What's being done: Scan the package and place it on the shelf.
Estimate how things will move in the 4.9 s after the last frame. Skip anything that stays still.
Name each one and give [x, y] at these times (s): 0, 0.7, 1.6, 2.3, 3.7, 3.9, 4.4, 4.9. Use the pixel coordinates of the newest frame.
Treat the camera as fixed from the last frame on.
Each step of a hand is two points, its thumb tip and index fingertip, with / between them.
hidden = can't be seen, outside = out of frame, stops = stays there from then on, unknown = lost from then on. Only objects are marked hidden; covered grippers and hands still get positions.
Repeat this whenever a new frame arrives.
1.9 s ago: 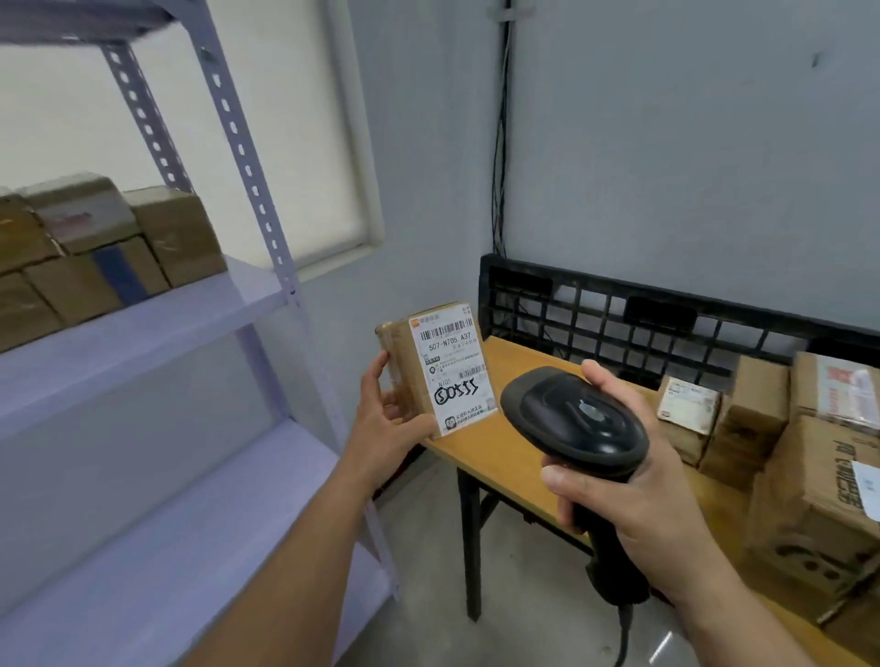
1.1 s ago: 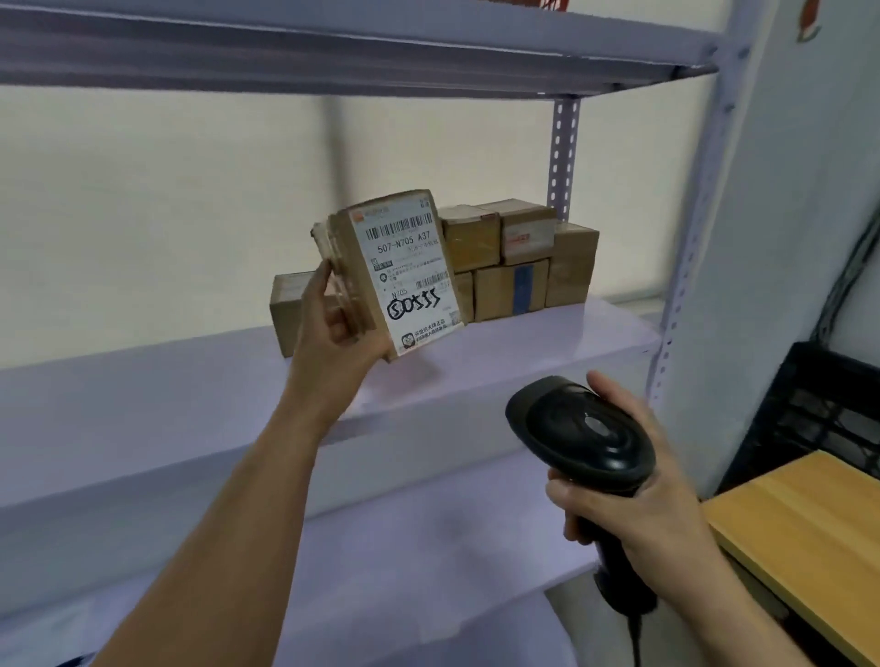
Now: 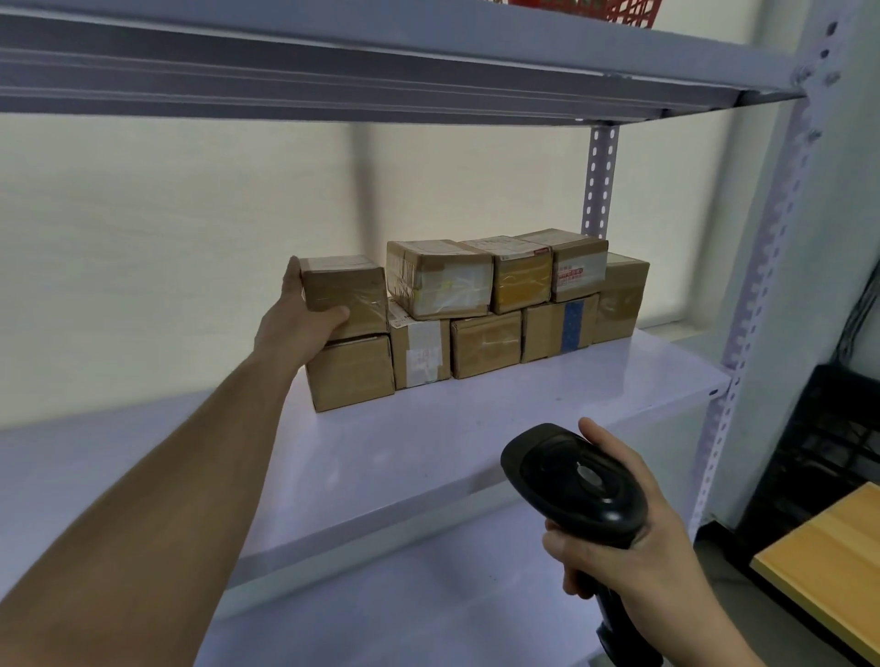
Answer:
black barcode scanner: [577, 490] [613, 506] outside hidden hidden hidden hidden hidden
left hand: [344, 306]/[293, 258] [358, 330]/[292, 273] outside outside outside outside outside outside
right hand: [544, 558]/[567, 428] [580, 568]/[613, 442] outside unknown

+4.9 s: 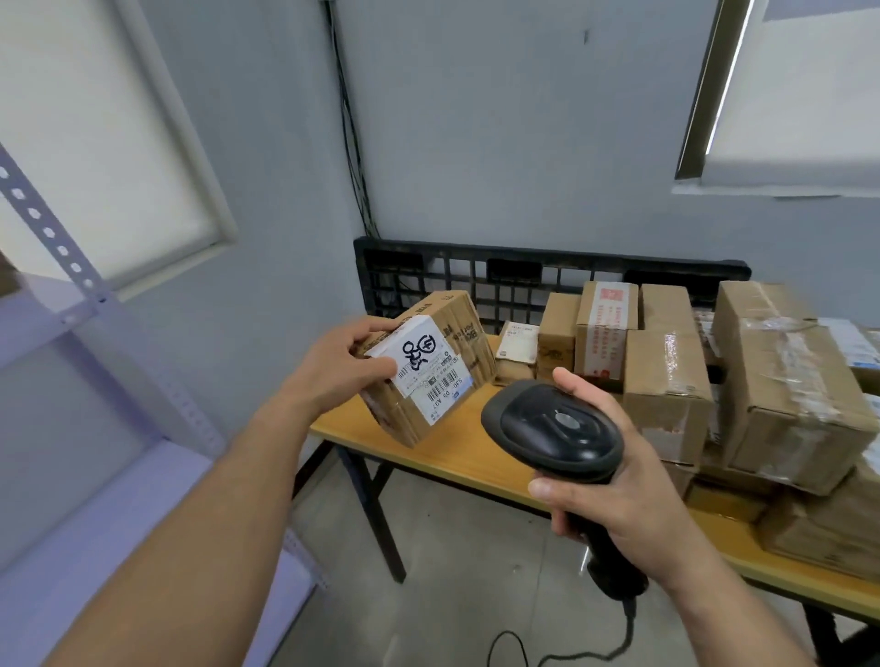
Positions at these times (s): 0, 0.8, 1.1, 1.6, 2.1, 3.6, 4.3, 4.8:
black barcode scanner: [555, 437] [366, 496] [231, 557] outside outside outside outside outside
cardboard box with smiley print and label marked 0325: [425, 367] [310, 397] [228, 421] outside outside outside outside hidden
left hand: [399, 366]/[407, 328] [250, 392]/[270, 355] [149, 430]/[171, 380] outside outside outside outside outside
right hand: [526, 497]/[550, 372] [333, 578]/[362, 432] [196, 637]/[234, 475] outside outside outside outside outside

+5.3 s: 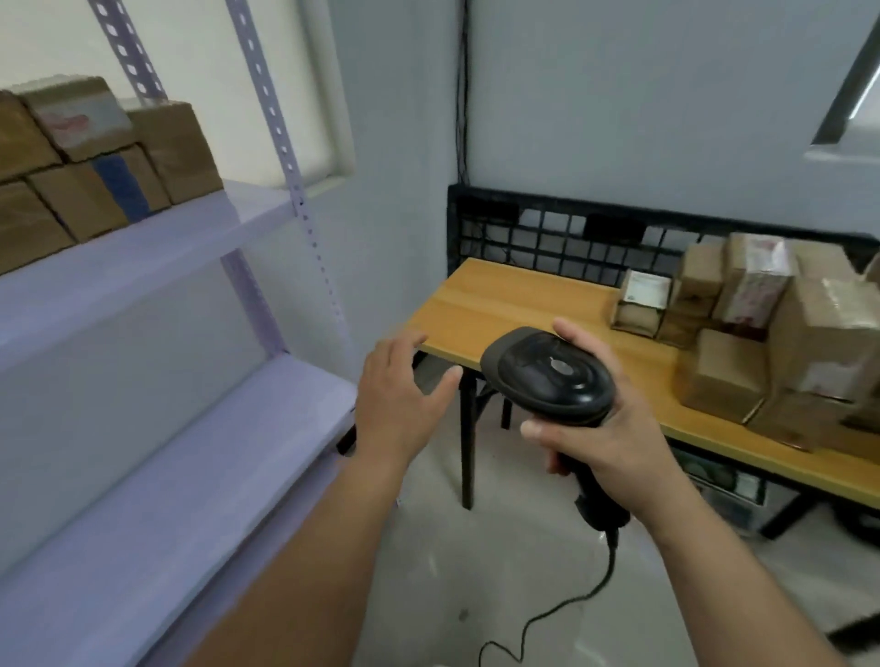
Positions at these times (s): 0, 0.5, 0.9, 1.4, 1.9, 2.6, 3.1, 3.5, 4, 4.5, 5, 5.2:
black barcode scanner: [551, 381] [677, 303] [692, 242] [687, 259] [681, 259] [683, 257] [730, 307] [696, 323] [573, 335] [332, 345] outside outside
small taped box with white and yellow label: [641, 303] [641, 303] [641, 303] [638, 299] [637, 292] [601, 292] [599, 310] [562, 329] [460, 329] [218, 316] outside outside
left hand: [454, 369]/[425, 336] [593, 302]/[571, 278] [613, 263]/[597, 255] [628, 279]/[616, 289] [631, 282]/[618, 275] [598, 309]/[573, 264] [600, 336]/[563, 277] [561, 357]/[518, 291] [460, 361]/[414, 288] [216, 360]/[136, 287] outside outside
right hand: [518, 438]/[546, 324] [647, 337]/[681, 264] [664, 265]/[701, 215] [660, 280]/[693, 240] [659, 273]/[691, 242] [655, 273]/[684, 235] [695, 337]/[722, 274] [661, 364]/[684, 282] [549, 384]/[563, 288] [309, 421]/[325, 278] outside outside

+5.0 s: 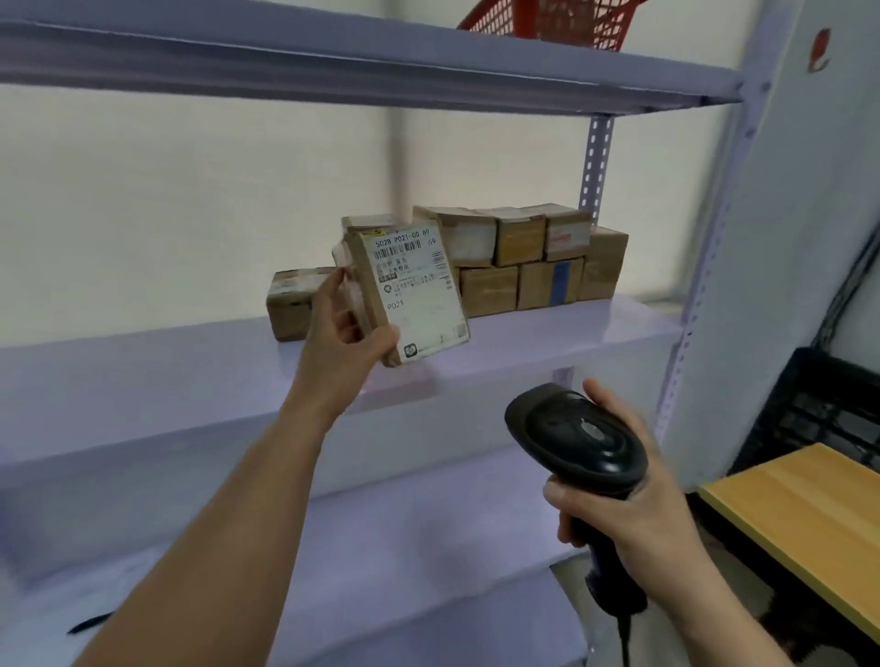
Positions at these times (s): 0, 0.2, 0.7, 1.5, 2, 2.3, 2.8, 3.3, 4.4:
black barcode scanner: [579, 444] [505, 425] [450, 386] [458, 391] [549, 437] [700, 519] outside hidden hidden
small taped box with white and yellow label: [404, 293] [319, 254] [311, 247] stops
left hand: [390, 329]/[345, 269] [306, 285]/[266, 239] [285, 234]/[270, 214] [303, 271]/[265, 218] [412, 331]/[384, 294] [566, 456]/[528, 408] outside outside unknown
right hand: [544, 498]/[579, 388] [475, 478]/[506, 372] [426, 434]/[451, 340] [437, 437]/[460, 346] [519, 483]/[551, 388] [651, 564]/[701, 462] outside unknown

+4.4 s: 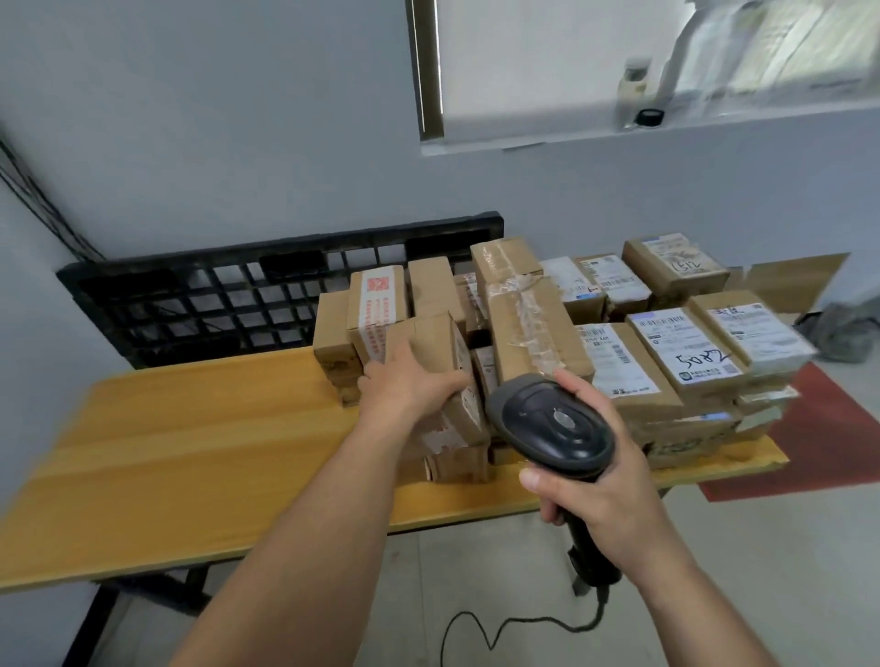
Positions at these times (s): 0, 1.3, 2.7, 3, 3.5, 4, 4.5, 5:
black barcode scanner: [553, 430] outside hidden hidden hidden hidden hidden hidden
cardboard box with red-logo label marked 0555: [437, 381] [336, 548] hidden hidden hidden hidden hidden hidden
left hand: [466, 380]/[408, 337] [356, 651]/[219, 544] unknown
right hand: [515, 479]/[550, 373] outside/[553, 559] unknown

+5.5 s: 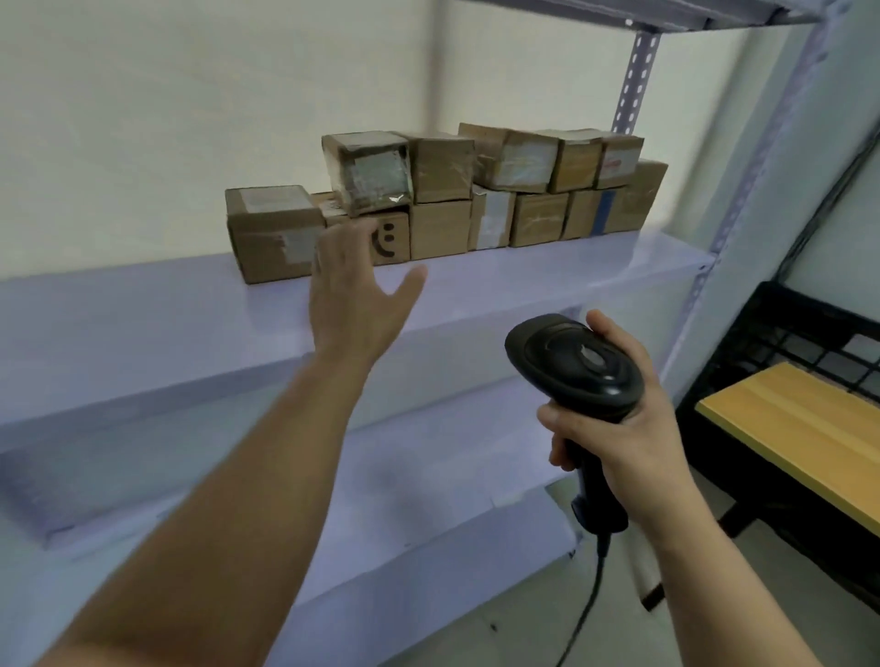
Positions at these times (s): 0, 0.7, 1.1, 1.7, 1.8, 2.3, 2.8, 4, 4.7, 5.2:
black barcode scanner: [577, 371] outside outside outside outside outside outside outside outside outside
small cardboard box with white and blue label: hidden outside outside outside outside outside outside outside outside [743, 367]
left hand: [420, 266]/[373, 230] outside outside outside outside outside outside outside outside [761, 408]/[711, 345]
right hand: [542, 420]/[579, 319] outside outside outside outside outside outside outside outside outside

